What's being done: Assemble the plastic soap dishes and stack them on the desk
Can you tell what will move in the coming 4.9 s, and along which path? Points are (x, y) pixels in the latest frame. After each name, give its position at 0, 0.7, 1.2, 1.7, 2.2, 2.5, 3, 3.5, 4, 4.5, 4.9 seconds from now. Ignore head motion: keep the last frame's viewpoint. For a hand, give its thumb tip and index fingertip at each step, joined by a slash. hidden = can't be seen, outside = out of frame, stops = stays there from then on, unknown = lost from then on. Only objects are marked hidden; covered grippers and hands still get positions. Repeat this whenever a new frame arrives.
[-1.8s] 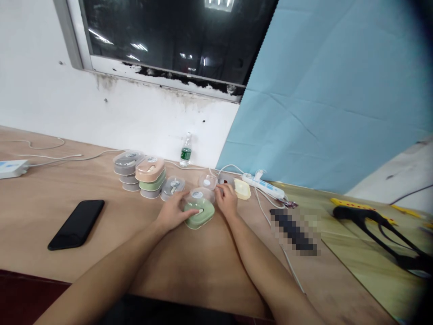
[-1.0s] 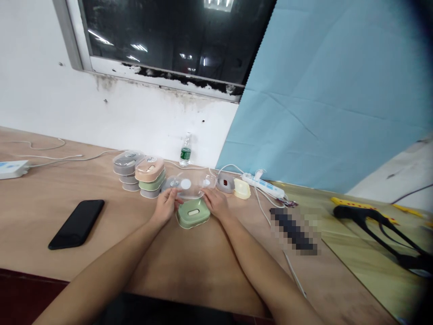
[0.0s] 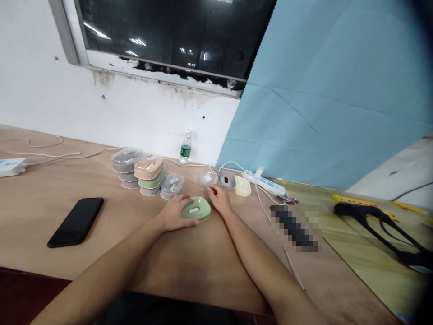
green soap dish body: (196, 209) (193, 193) (185, 186) (189, 190) (191, 191) (193, 191) (192, 192) (192, 191) (180, 182) (197, 171) (242, 172)
cream soap dish tray: hidden hidden (203, 187) (253, 176) (248, 184) (245, 183) stops
left hand: (197, 222)/(195, 201) (194, 204)/(186, 189) (182, 190)/(179, 184) (187, 195)/(184, 188) (188, 197)/(185, 189) (188, 197)/(185, 189) (188, 197)/(185, 189) (189, 198)/(186, 189) (175, 191)/(182, 186) (184, 193)/(183, 183) (179, 190)/(178, 183)
right hand: (209, 188)/(207, 188) (208, 194)/(204, 187) (217, 187)/(214, 190) (261, 190)/(257, 191) (256, 187)/(264, 190) (252, 186)/(261, 187) (254, 187)/(254, 188) (253, 189)/(255, 187) (195, 204)/(195, 195) (205, 193)/(201, 190) (243, 182)/(243, 178)

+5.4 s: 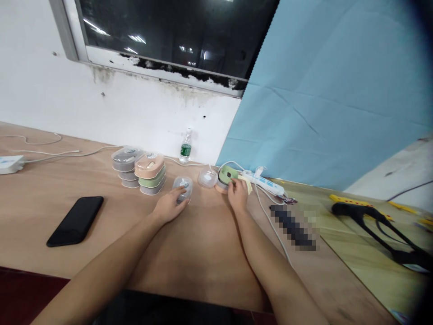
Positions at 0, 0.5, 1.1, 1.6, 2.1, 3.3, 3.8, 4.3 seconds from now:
clear plastic lid: (183, 186) (186, 188) (186, 188) (186, 188) (186, 187) (186, 188) (197, 180) (205, 177)
left hand: (188, 201)/(188, 191) (190, 203)/(191, 195) (189, 204)/(191, 196) (190, 204)/(190, 195) (190, 203)/(190, 195) (187, 198)/(180, 183) (192, 200)/(184, 181) (199, 212)/(197, 186)
right hand: (232, 183)/(230, 179) (230, 183)/(231, 182) (230, 183)/(230, 182) (229, 183)/(228, 179) (232, 188)/(225, 180) (203, 194)/(202, 187) (191, 205)/(191, 191) (201, 195)/(196, 191)

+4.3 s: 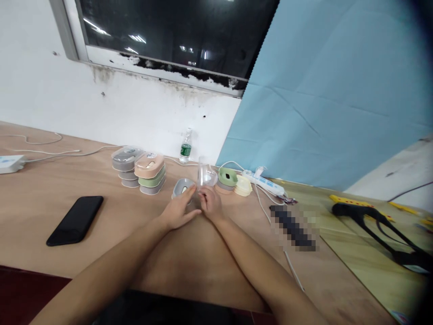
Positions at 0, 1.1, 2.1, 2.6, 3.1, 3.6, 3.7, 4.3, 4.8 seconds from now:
gray soap dish body: (183, 190) (188, 195) (188, 194) (187, 190) (189, 193) (183, 192) (182, 195) (216, 170) (243, 168)
left hand: (199, 212)/(197, 186) (192, 211)/(184, 191) (190, 207)/(185, 190) (186, 206)/(185, 190) (188, 209)/(186, 192) (175, 191)/(175, 195) (169, 185)/(172, 197) (178, 194)/(178, 189) (182, 199)/(182, 196)
right hand: (201, 195)/(196, 191) (211, 187)/(209, 176) (206, 188)/(205, 183) (204, 192)/(202, 182) (206, 190)/(204, 179) (198, 198)/(195, 186) (197, 199)/(193, 189) (212, 189)/(218, 183) (236, 183)/(243, 180)

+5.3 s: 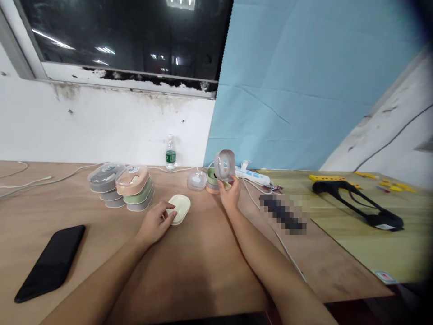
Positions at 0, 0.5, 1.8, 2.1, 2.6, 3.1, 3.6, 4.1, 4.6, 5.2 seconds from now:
gray soap dish body: (225, 166) (219, 170) (215, 174) stops
left hand: (174, 213)/(175, 210) (174, 212)/(175, 209) (176, 214)/(176, 211) (176, 215)/(176, 211) (176, 215)/(177, 211) (175, 213)/(176, 209) (176, 214)/(176, 209) (176, 214)/(176, 210) (176, 216)/(174, 208) (179, 226)/(175, 210)
right hand: (220, 182)/(230, 176) (217, 182)/(227, 176) (218, 183)/(221, 174) (216, 185)/(218, 175) (212, 186)/(213, 180) (216, 185)/(223, 174) (223, 182)/(222, 180) (226, 182)/(224, 178) (219, 183)/(223, 174) (223, 182)/(222, 180)

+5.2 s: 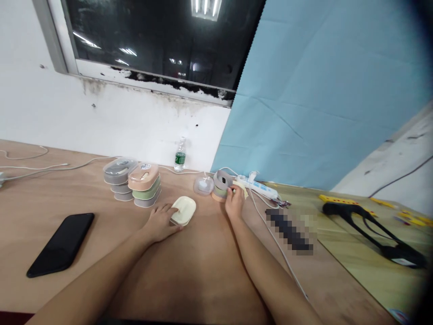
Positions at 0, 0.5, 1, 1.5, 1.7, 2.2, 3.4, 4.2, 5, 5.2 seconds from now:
cream soap dish tray: (183, 210) (183, 211) (183, 210) (183, 211) (184, 211) (185, 198) (244, 176) (242, 187) stops
left hand: (182, 227)/(180, 210) (181, 227)/(180, 211) (181, 227)/(180, 211) (181, 227)/(180, 211) (181, 226)/(180, 212) (178, 208)/(175, 205) (179, 214)/(181, 210) (182, 216)/(184, 216) (152, 188)/(134, 171) (151, 188)/(138, 175)
right hand: (230, 189)/(229, 187) (232, 190)/(231, 187) (228, 190)/(227, 187) (229, 190)/(230, 183) (226, 191)/(227, 184) (208, 200)/(201, 192) (242, 191)/(240, 189) (244, 194)/(242, 191) (241, 192)/(243, 189) (241, 192)/(242, 189)

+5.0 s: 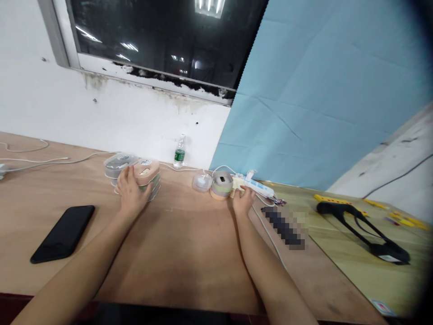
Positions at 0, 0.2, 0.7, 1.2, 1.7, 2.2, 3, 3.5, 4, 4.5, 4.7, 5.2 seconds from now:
pink soap dish body: (145, 174) (146, 174) (160, 181) (179, 207) (178, 205) (179, 206) (182, 208) (182, 208) (182, 208) (182, 207) (183, 207) (178, 203)
clear plastic lid: (145, 168) (146, 168) (161, 174) (179, 201) (178, 197) (182, 189) (198, 190) (202, 180) stops
left hand: (152, 183)/(135, 166) (151, 182)/(139, 169) (161, 192)/(149, 179) (176, 214)/(176, 197) (174, 209)/(173, 187) (177, 212)/(174, 185) (179, 219)/(176, 187) (180, 219)/(176, 188) (180, 218)/(177, 189) (180, 218)/(177, 190) (180, 218)/(177, 191) (173, 202)/(172, 187)
right hand: (239, 190)/(241, 186) (238, 189)/(240, 186) (240, 188)/(241, 184) (187, 216)/(184, 197) (191, 203)/(189, 193) (195, 197)/(193, 195) (201, 195)/(200, 192) (201, 193)/(206, 181) (198, 195)/(203, 182) (202, 192)/(206, 182) (202, 193)/(207, 181) (187, 208)/(186, 197)

